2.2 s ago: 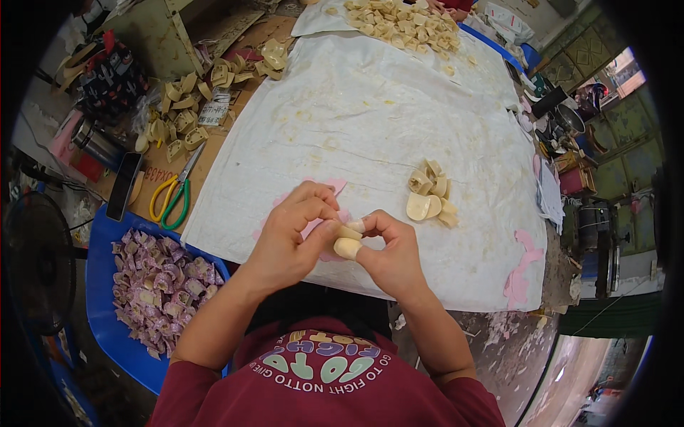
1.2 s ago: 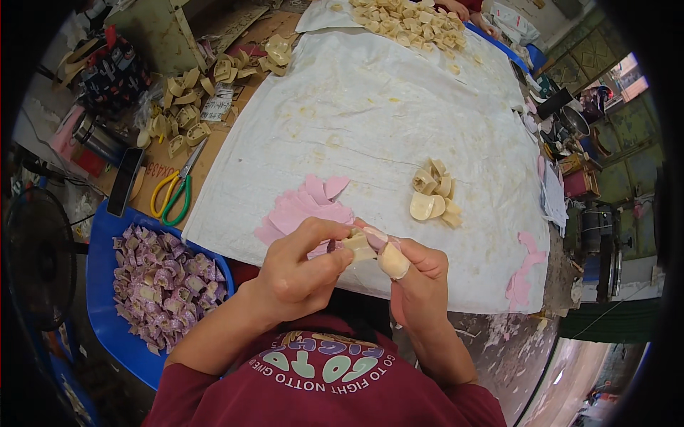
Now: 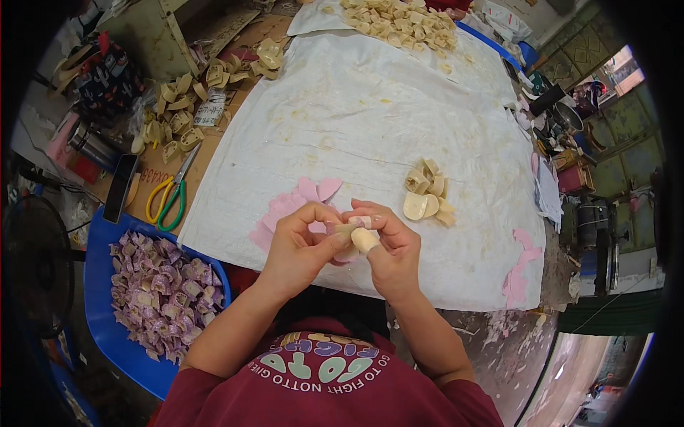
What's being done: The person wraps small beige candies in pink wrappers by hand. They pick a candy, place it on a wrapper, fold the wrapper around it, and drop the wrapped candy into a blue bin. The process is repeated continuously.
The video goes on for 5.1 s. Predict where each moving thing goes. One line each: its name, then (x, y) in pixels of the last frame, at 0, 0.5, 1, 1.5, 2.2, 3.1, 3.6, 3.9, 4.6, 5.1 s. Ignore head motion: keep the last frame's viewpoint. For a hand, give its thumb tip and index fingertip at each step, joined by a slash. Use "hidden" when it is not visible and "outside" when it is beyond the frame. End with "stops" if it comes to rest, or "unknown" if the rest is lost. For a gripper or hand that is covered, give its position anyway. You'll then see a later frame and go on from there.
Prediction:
beige cup-shaped candy piece: (344, 237) (350, 225) (338, 239) (327, 240) (347, 242) (344, 246) (345, 238) (343, 229) (336, 219) (349, 239)
pink glittery wrapper: (351, 226) (341, 223) (333, 222) (329, 231) (338, 235) (338, 254) (343, 242) (342, 231) (335, 212) (346, 233)
left hand: (346, 236)/(338, 227) (344, 230)/(338, 201) (324, 222)/(326, 184) (319, 219)/(324, 181) (342, 259)/(319, 175) (330, 256)/(344, 220) (351, 248)/(341, 219) (355, 237)/(334, 216) (328, 223)/(322, 183) (360, 248)/(368, 219)
right hand: (356, 239)/(351, 224) (361, 230)/(361, 223) (355, 239)/(347, 204) (336, 239)/(325, 213) (348, 253)/(340, 209) (356, 232)/(349, 223) (366, 223)/(355, 211) (360, 217)/(350, 198) (363, 216)/(362, 196) (373, 224)/(359, 259)

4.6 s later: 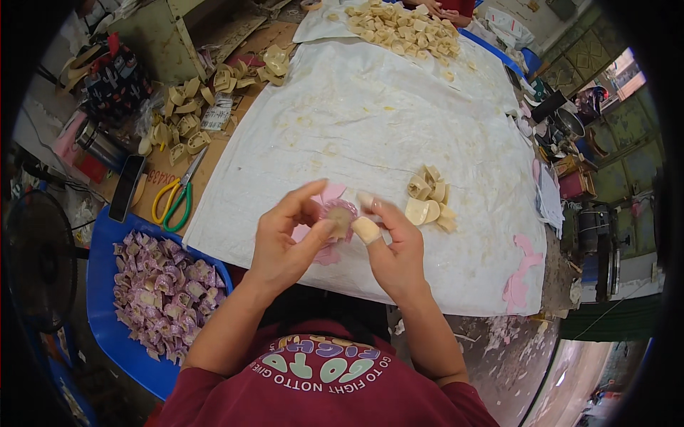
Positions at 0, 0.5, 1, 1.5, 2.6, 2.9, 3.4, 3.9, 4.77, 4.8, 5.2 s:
beige cup-shaped candy piece: (339, 222) (351, 241) (356, 245) (296, 254) hidden hidden hidden hidden hidden hidden hidden
pink glittery wrapper: (338, 216) (349, 236) (354, 240) (294, 254) hidden hidden hidden hidden hidden hidden hidden
pink glittery wrapper: hidden hidden hidden (309, 223) (303, 218) (307, 215) (302, 213) (331, 209) (315, 216) (316, 216) (323, 219)
beige cup-shaped candy piece: (417, 211) (417, 211) (417, 211) (417, 211) (417, 211) (417, 211) (417, 211) (417, 211) (408, 221) (408, 222) (365, 253)
left hand: (331, 226)/(326, 187) (361, 251)/(370, 223) (364, 257)/(367, 233) (293, 264)/(295, 243) (285, 235)/(277, 201) (314, 252)/(316, 237) (309, 247)/(313, 226) (301, 248)/(303, 239) (297, 205)/(313, 194) stops
right hand: (365, 220)/(365, 201) (375, 227)/(361, 261) (372, 238)/(373, 236) (331, 247)/(336, 234) (328, 219)/(322, 219) (329, 217)/(323, 217) (327, 220)/(319, 219) (346, 205)/(336, 202) (410, 229)/(420, 213) (409, 233)/(417, 218) (367, 264)/(382, 234)

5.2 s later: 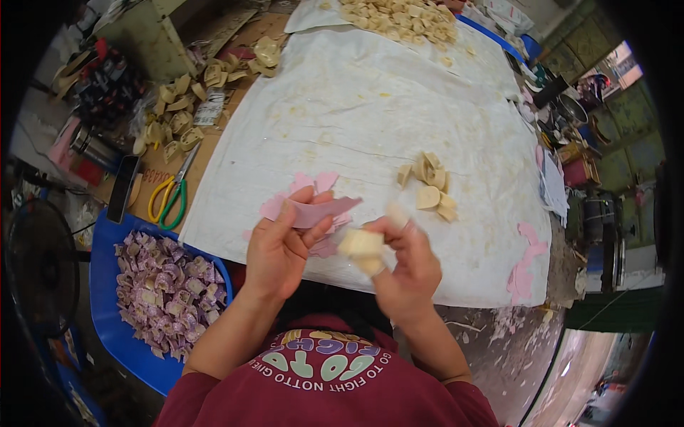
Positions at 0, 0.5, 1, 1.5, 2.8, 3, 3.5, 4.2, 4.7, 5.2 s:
pink glittery wrapper: (315, 211) (289, 226) (310, 222) hidden (320, 234) (330, 227) (361, 245) (326, 219) (346, 221) (334, 227)
beige cup-shaped candy piece: (361, 244) (331, 256) (339, 232) (337, 234) (337, 243) (342, 244) (339, 266) (339, 226) (339, 230) (341, 241)
left hand: (287, 201)/(309, 190) (290, 228)/(321, 204) (308, 227)/(318, 206) (328, 237)/(333, 225) (321, 244)/(325, 240) (323, 243)/(326, 240) (327, 282)/(330, 275) (332, 238)/(335, 233) (340, 226)/(331, 220) (339, 235)/(331, 229)
right hand: (363, 257)/(377, 225) (335, 260)/(350, 249) (353, 246)/(356, 231) (346, 245)/(347, 233) (335, 252)/(345, 243) (335, 254)/(348, 244) (373, 258)/(362, 220) (352, 242)/(353, 217) (350, 237)/(344, 220) (351, 235)/(350, 227)

